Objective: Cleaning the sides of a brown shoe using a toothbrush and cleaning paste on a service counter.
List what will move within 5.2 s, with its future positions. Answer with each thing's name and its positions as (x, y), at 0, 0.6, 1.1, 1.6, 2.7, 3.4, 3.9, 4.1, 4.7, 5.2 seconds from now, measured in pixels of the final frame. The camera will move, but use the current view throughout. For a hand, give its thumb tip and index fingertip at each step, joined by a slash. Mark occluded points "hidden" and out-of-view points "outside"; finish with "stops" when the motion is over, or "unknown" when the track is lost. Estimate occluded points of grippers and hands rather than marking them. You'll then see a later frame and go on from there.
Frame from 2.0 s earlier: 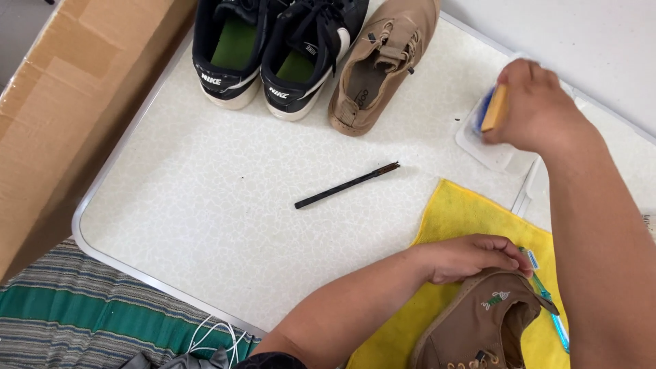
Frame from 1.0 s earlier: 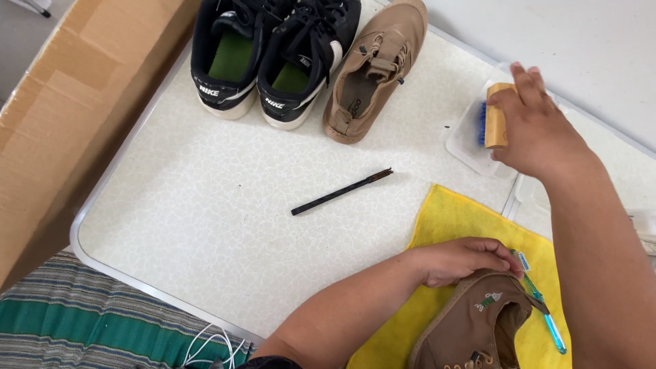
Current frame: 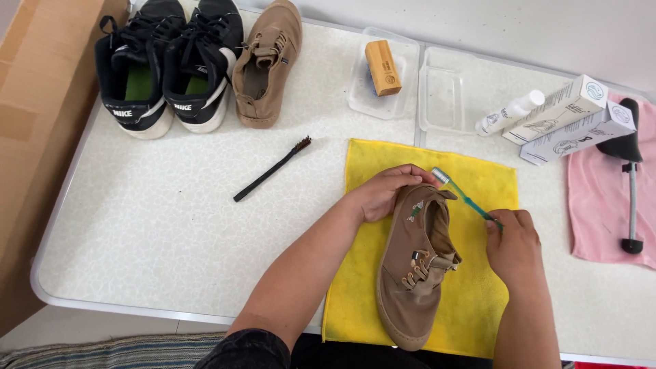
teal toothbrush: (468, 201) (400, 95) (391, 106) (425, 117) (481, 299) (469, 301) (471, 303) (472, 304) (480, 292) (463, 290)
brown canvas shoe: (417, 264) (418, 262) (420, 261) (417, 264) (420, 274) (415, 266) (420, 262) (424, 262) (398, 213) (399, 215)
left hand: (421, 182)/(432, 183) (423, 179)/(435, 177) (425, 178)/(434, 179) (424, 179)/(434, 180) (437, 200)/(441, 191) (426, 231)/(414, 232) (424, 229)/(414, 228) (418, 227)/(415, 221) (397, 196)/(393, 194) (393, 191)/(386, 191)
right hand: (493, 224)/(492, 215) (430, 116)/(421, 101) (427, 109)/(409, 104) (464, 135)/(444, 124) (499, 313)/(494, 306) (488, 313)/(484, 307) (491, 314)/(487, 308) (492, 314)/(488, 309) (500, 305)/(499, 301) (479, 294)/(486, 295)

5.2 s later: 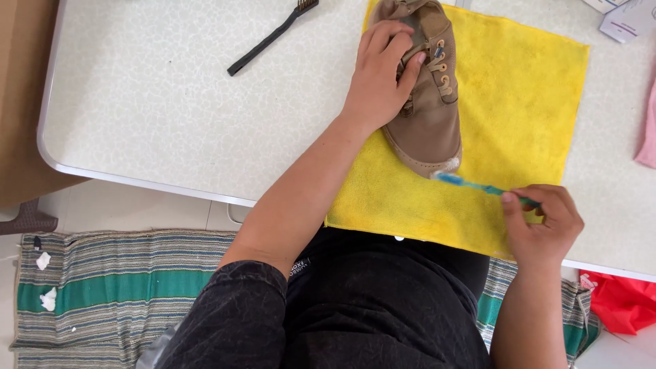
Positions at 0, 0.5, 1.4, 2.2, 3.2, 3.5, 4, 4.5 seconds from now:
teal toothbrush: (488, 189) (490, 185) (527, 184) (549, 173) (481, 191) (489, 190) (483, 195) (470, 193)
left hand: (418, 54)/(410, 56) (416, 52)/(411, 51) (413, 38)/(407, 54) (413, 41)/(416, 43) (412, 45)/(413, 47) (412, 46)/(414, 47) (393, 35)/(391, 56) (409, 42)/(413, 51)
right hand: (507, 191)/(515, 193) (509, 185)/(515, 187) (485, 162)/(472, 138) (501, 167)/(480, 170) (491, 192)/(508, 198) (498, 193)/(516, 198) (494, 193)/(507, 196) (476, 191)/(494, 186)

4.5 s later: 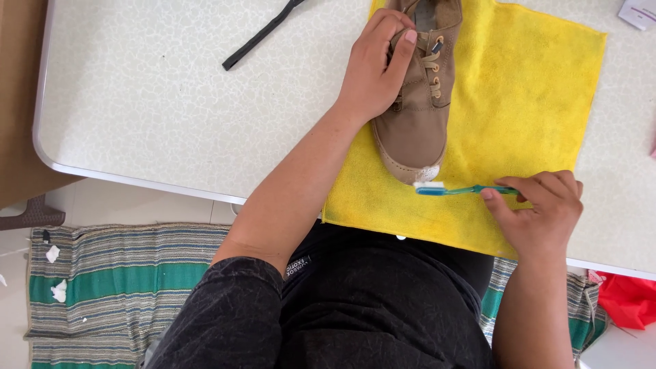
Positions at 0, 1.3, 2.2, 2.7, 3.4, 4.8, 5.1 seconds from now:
teal toothbrush: (474, 189) (468, 192) (488, 181) (496, 184) (480, 187) (481, 173) (472, 179)
left hand: (410, 31)/(414, 41) (409, 37)/(408, 48) (406, 35)/(402, 50) (404, 34)/(400, 49) (399, 30)/(395, 48) (390, 25)/(384, 49) (390, 26)/(383, 50)
right hand: (480, 187)/(499, 182) (480, 191)/(500, 194) (501, 186)/(523, 187) (507, 190)/(526, 189) (489, 189)/(508, 183) (490, 167)/(510, 160) (480, 172)/(500, 164)

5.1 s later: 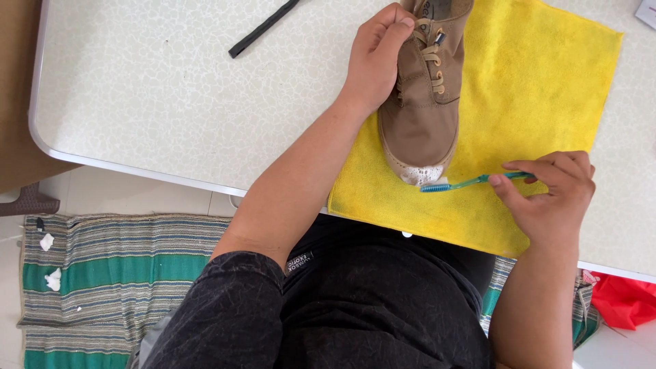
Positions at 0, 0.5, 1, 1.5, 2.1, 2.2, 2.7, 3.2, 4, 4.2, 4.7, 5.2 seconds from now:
teal toothbrush: (480, 179) (485, 180) (481, 176) (479, 176) (487, 176) (482, 182) (486, 179) (502, 175) (494, 182) (514, 171) (517, 170) (503, 177)
right hand: (489, 173)/(509, 166) (497, 173)/(513, 168) (491, 170)/(509, 163) (486, 169)/(502, 160) (498, 168)/(519, 163) (494, 174)/(512, 170) (496, 175)/(516, 168) (514, 169)/(530, 167) (508, 183)/(530, 185) (527, 171)/(547, 175) (530, 171)/(556, 170) (516, 176)/(547, 176)

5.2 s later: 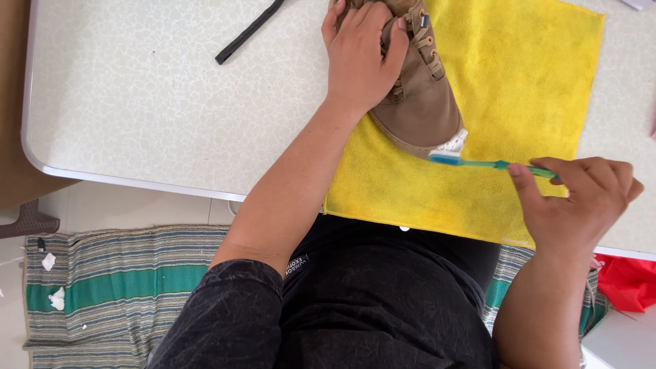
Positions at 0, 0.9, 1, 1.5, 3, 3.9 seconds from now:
teal toothbrush: (495, 164) (507, 168) (492, 174) (483, 170) (483, 172) (471, 181)
brown canvas shoe: (410, 69) (407, 68) (409, 69) (408, 71) (411, 99) (410, 98)
left hand: (395, 22)/(389, 36) (395, 22)/(388, 37) (396, 23)/(390, 38) (394, 23)/(388, 39) (410, 44)/(406, 56) (412, 40)/(404, 57)
right hand: (509, 162)/(539, 159) (512, 169)/(544, 164) (503, 171)/(537, 166) (494, 167)/(517, 159) (495, 158)/(505, 155) (480, 168)/(489, 165)

